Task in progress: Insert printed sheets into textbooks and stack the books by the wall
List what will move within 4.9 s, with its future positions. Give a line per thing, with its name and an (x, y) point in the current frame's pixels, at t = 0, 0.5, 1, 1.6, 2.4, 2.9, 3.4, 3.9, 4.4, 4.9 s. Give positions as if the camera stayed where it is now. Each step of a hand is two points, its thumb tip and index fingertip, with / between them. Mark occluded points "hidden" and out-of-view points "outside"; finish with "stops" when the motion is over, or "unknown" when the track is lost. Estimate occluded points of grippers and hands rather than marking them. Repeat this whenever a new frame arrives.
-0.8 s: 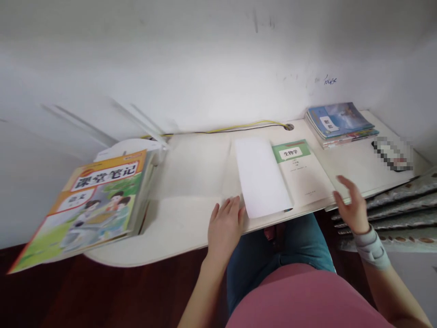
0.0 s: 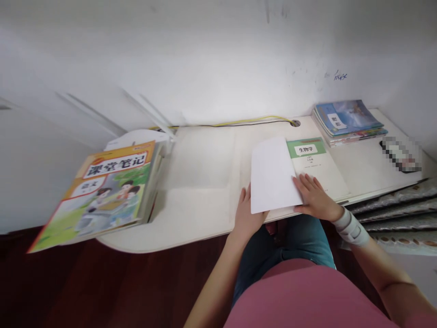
clear plastic book cover: (244, 178) (247, 179) (247, 183) (247, 182) (245, 183) (245, 185) (243, 184) (242, 184) (243, 183) (238, 185)
left hand: (269, 203)/(266, 186) (262, 202)/(260, 187) (254, 201)/(254, 191) (253, 200)/(252, 190) (267, 209)/(264, 192) (267, 209)/(265, 197) (265, 208)/(263, 193) (261, 208)/(258, 191) (283, 198)/(276, 181) (277, 199)/(269, 181)
right hand: (295, 207)/(293, 178) (268, 183)/(265, 167) (272, 199)/(266, 182) (261, 195)/(261, 175) (267, 156)/(269, 145) (264, 155)/(264, 144) (270, 204)/(264, 184) (265, 205)/(259, 183) (285, 155)/(281, 145) (280, 168)/(278, 152)

